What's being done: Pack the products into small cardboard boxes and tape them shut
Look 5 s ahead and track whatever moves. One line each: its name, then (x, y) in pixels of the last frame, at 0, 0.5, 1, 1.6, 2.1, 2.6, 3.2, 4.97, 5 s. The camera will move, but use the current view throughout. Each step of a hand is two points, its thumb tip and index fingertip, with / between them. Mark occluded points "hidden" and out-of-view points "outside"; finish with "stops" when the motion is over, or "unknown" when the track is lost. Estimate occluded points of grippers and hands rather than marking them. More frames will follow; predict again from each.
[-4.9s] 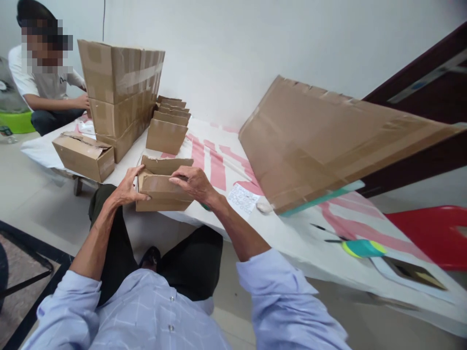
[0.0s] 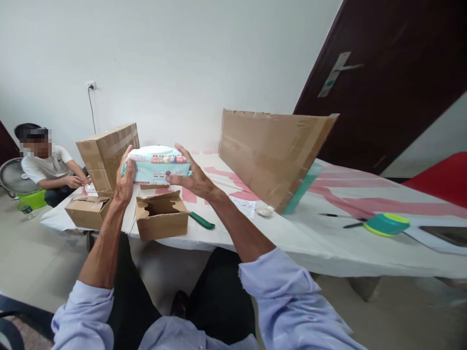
small open cardboard box: (162, 217) (162, 217) (164, 213) (166, 210) (156, 196) (154, 195) (154, 190) (155, 174) (155, 174)
pack of wet wipes: (157, 165) (149, 160) (148, 188) (154, 188) hidden hidden hidden hidden hidden
right hand: (165, 176)/(172, 143) (170, 190)/(174, 171) (181, 202)/(180, 205) (184, 198)/(183, 203) (172, 185)/(173, 190) (173, 183)/(170, 183) (169, 199)/(172, 187) (173, 215)/(172, 217) (173, 215)/(172, 217)

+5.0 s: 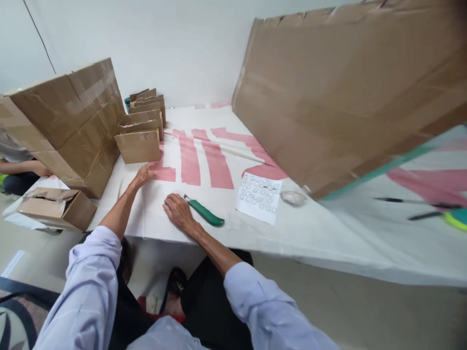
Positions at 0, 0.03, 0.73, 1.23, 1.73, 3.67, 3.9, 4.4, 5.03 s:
small closed cardboard box: (58, 208) (58, 208) (58, 208) (62, 219) hidden (148, 216) (152, 217) (149, 217) (151, 226)
right hand: (164, 205)/(163, 207) (164, 205)/(163, 207) (201, 216)/(200, 209) stops

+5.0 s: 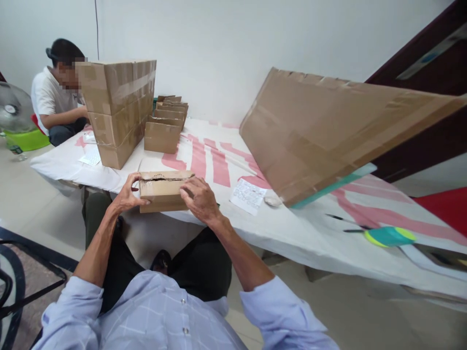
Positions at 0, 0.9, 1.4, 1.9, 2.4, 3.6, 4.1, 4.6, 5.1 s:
small closed cardboard box: (166, 191) (173, 192) (179, 191) (181, 185) (184, 184) stops
left hand: (149, 204)/(144, 180) (166, 211)/(161, 173) (171, 215)/(163, 175) (187, 211)/(178, 173) (192, 209)/(184, 171) (193, 208)/(189, 173) stops
right hand: (181, 189)/(178, 192) (198, 186)/(194, 181) (205, 185)/(200, 182) (178, 188)/(172, 192) (182, 188)/(177, 192) (184, 190)/(181, 192) stops

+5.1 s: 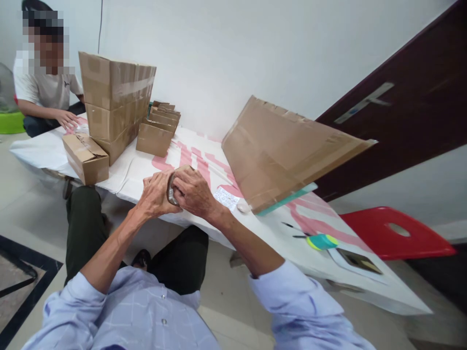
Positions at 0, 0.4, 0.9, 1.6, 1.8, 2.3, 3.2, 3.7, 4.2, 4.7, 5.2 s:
small closed cardboard box: (175, 187) (176, 186) (176, 187) (174, 191) (173, 190) (174, 190) (172, 190) (170, 192) (171, 192) (172, 189) (162, 186)
left hand: (179, 207)/(179, 174) (179, 207)/(179, 174) (179, 208)/(178, 175) (178, 207)/(177, 175) (178, 208)/(175, 171) (177, 208)/(175, 165) (174, 209)/(171, 166) (173, 212)/(169, 167) stops
right hand: (175, 188)/(172, 191) (176, 186)/(174, 192) (179, 187)/(173, 192) (170, 186)/(166, 188) (170, 186)/(165, 187) (167, 187)/(165, 188) (167, 188)/(165, 190) (164, 190)/(162, 190) (164, 192)/(163, 190) (166, 190)/(165, 193) (213, 175)/(213, 180)

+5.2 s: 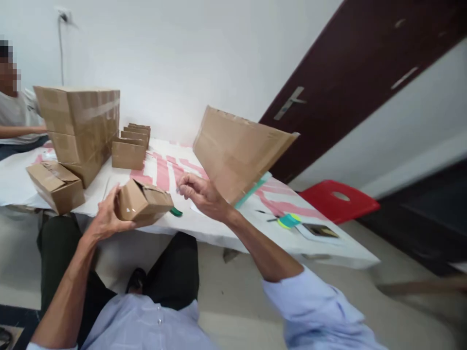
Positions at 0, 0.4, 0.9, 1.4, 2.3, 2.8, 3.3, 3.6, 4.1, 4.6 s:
small closed cardboard box: (139, 205) (132, 204) (129, 202) (131, 202) (132, 202) (131, 203) (134, 206) (136, 209) (141, 214) (142, 213)
right hand: (180, 187)/(182, 192) (225, 204)/(226, 208) (212, 204)/(209, 206) (202, 200)/(198, 202) (199, 199)/(196, 201) (198, 200)/(195, 199) (195, 205)/(194, 206) (195, 203)/(192, 205) (163, 196)/(165, 202) (176, 214)/(176, 215)

